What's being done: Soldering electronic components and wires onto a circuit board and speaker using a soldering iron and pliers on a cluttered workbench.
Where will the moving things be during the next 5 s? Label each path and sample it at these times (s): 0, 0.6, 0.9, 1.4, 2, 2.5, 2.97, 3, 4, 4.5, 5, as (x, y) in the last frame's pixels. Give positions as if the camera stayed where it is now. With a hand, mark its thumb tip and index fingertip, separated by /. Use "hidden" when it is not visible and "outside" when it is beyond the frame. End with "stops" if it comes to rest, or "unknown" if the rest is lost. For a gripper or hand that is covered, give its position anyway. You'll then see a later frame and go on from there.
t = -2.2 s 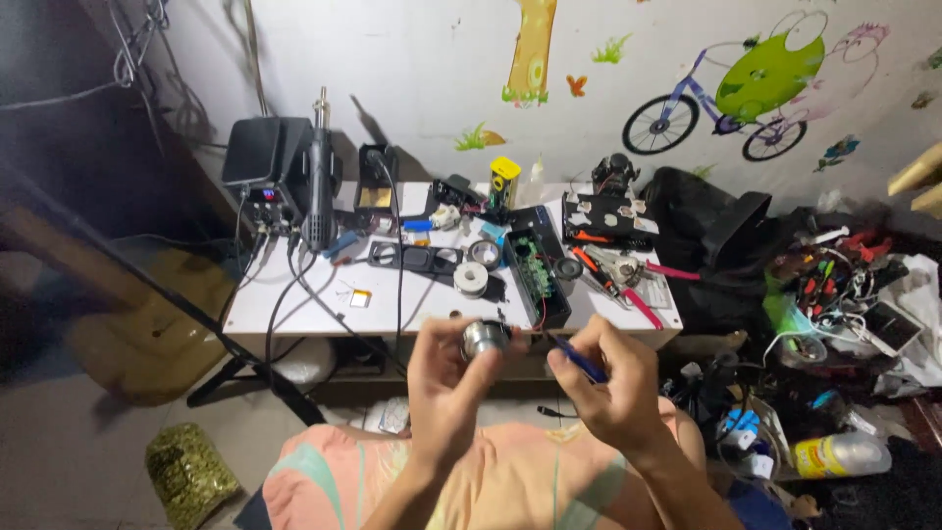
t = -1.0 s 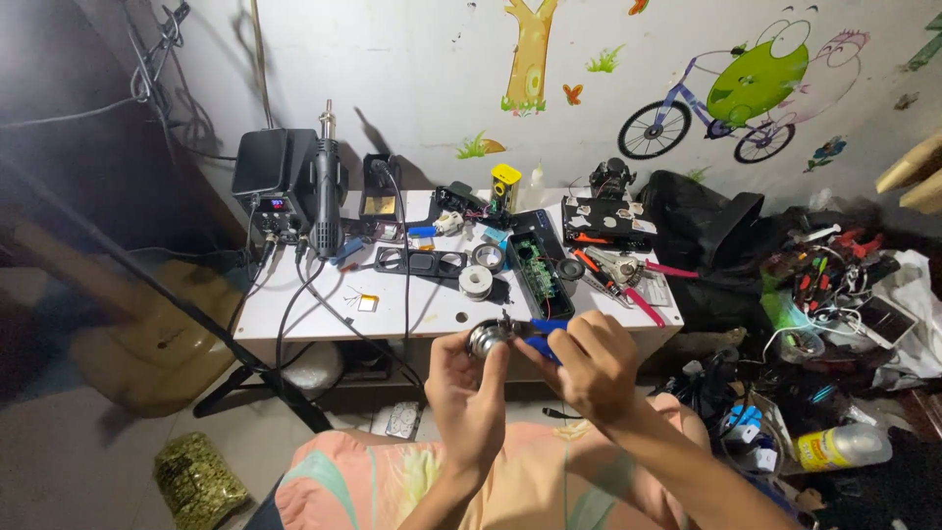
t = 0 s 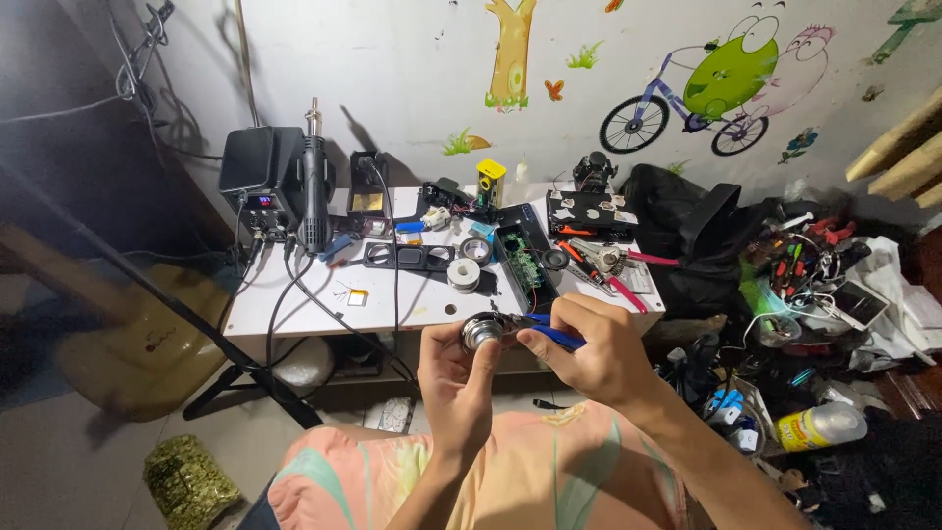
small round silver speaker: (481, 331) (469, 316) (473, 320) (467, 309) (480, 352) (491, 366) (490, 364) (490, 364) (498, 364) (490, 354) (489, 363)
blue-handled cutting pliers: (545, 327) (520, 311) (533, 316) (517, 297) (548, 362) (548, 394) (560, 373) (561, 373) (569, 374) (556, 361) (548, 400)
left hand: (490, 341)/(471, 333) (479, 321)/(464, 317) (481, 326)/(462, 318) (476, 309)/(467, 310) (481, 371)/(474, 337) (487, 388)/(493, 348) (489, 380)/(492, 345) (491, 379)/(492, 345) (501, 378)/(496, 344) (501, 368)/(484, 341) (488, 376)/(493, 344)
right hand: (523, 334)/(571, 343) (505, 320)/(541, 331) (507, 320)/(551, 329) (503, 305)/(535, 327) (542, 356)/(580, 378) (547, 377)/(566, 413) (537, 371)/(590, 389) (537, 370)/(591, 389) (541, 372)/(578, 407) (534, 362)/(573, 373) (536, 378)/(571, 411)

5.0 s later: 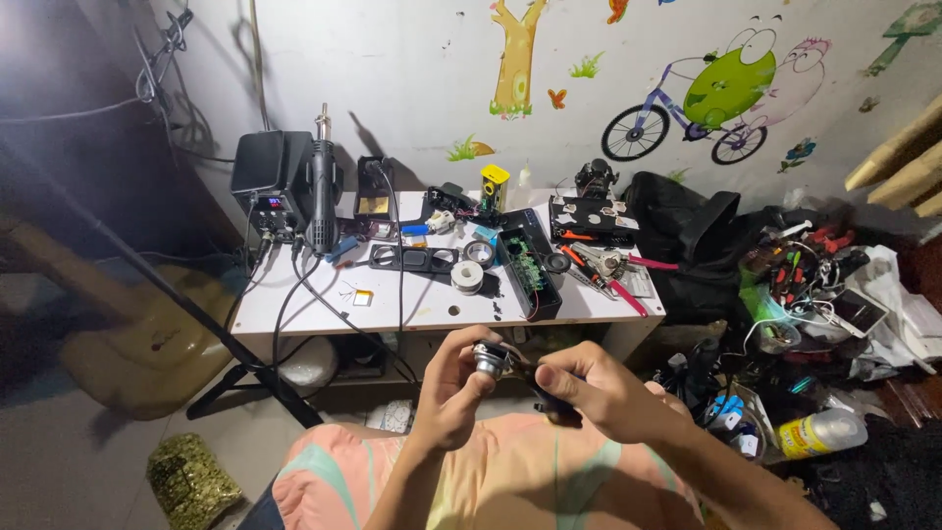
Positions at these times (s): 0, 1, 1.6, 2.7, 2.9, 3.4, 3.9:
small round silver speaker: (490, 358) (487, 365) (490, 378) (485, 369) (485, 374) (496, 412) (489, 383)
blue-handled cutting pliers: (548, 395) (529, 415) (531, 421) (551, 405) (551, 403) (519, 493) (549, 412)
left hand: (489, 370)/(494, 340) (479, 378)/(497, 350) (484, 389)/(499, 358) (491, 382)/(494, 352) (496, 388)/(489, 354) (486, 413)/(505, 399) (497, 398)/(492, 363)
right hand: (536, 372)/(570, 405) (540, 394)/(528, 433) (540, 398)/(539, 444) (540, 398)/(564, 431) (538, 399)/(568, 427) (524, 455)/(528, 514) (536, 408)/(565, 440)

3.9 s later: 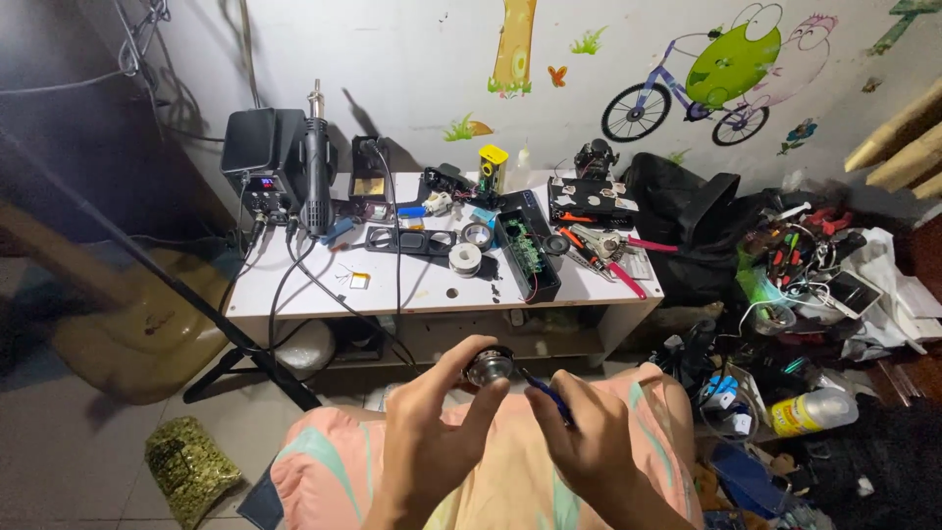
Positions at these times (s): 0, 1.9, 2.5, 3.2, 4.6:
small round silver speaker: (490, 367) (487, 429) (489, 396) (508, 434) (486, 394)
blue-handled cutting pliers: (549, 395) (505, 496) (553, 409) (518, 512) (582, 424)
left hand: (499, 381)/(493, 347) (472, 430)/(500, 413) (506, 409)/(482, 373) (493, 431)/(523, 428) (498, 416)/(474, 384)
right hand: (537, 390)/(565, 422) (520, 468)/(512, 522) (539, 411)/(574, 442) (526, 465)/(527, 524) (564, 434)/(574, 436)

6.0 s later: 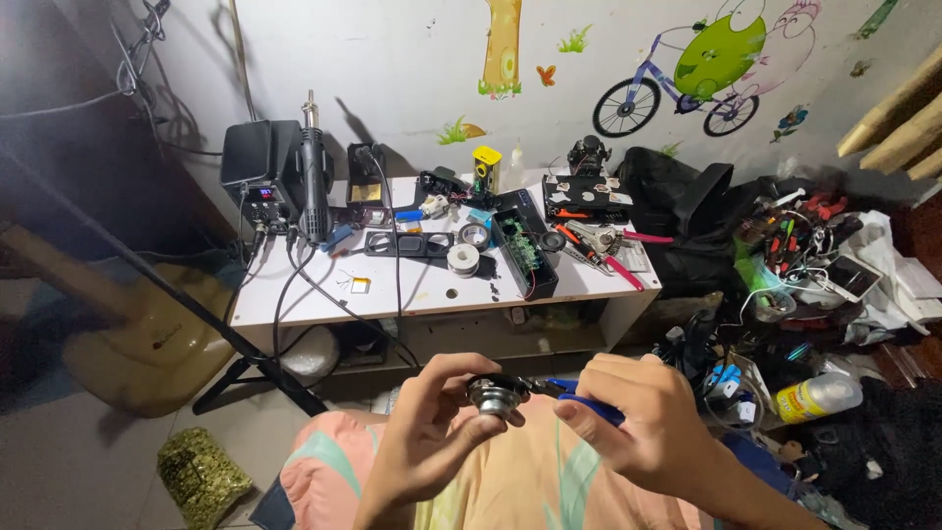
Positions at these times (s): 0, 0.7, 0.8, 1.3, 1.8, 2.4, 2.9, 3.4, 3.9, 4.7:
small round silver speaker: (496, 395) (501, 414) (516, 428) (508, 458) (510, 446) (504, 416) (506, 408) (497, 368) (482, 324) (488, 348)
blue-handled cutting pliers: (577, 396) (575, 392) (593, 399) (600, 415) (587, 415) (584, 400) (580, 390) (560, 357) (537, 310) (538, 340)
left hand: (501, 418)/(493, 371) (521, 428)/(519, 387) (529, 440)/(525, 406) (493, 445)/(511, 454) (514, 465)/(507, 442) (533, 432)/(521, 391) (536, 424)/(523, 383) (512, 375)/(507, 348) (498, 331)/(487, 303) (495, 366)/(508, 330)
right hand: (562, 404)/(603, 421) (554, 416)/(576, 394) (568, 428)/(593, 404) (586, 453)/(616, 438) (570, 457)/(604, 432) (566, 426)/(583, 409) (555, 411)/(577, 395) (532, 370)/(586, 383) (524, 321)/(563, 323) (537, 333)/(545, 355)

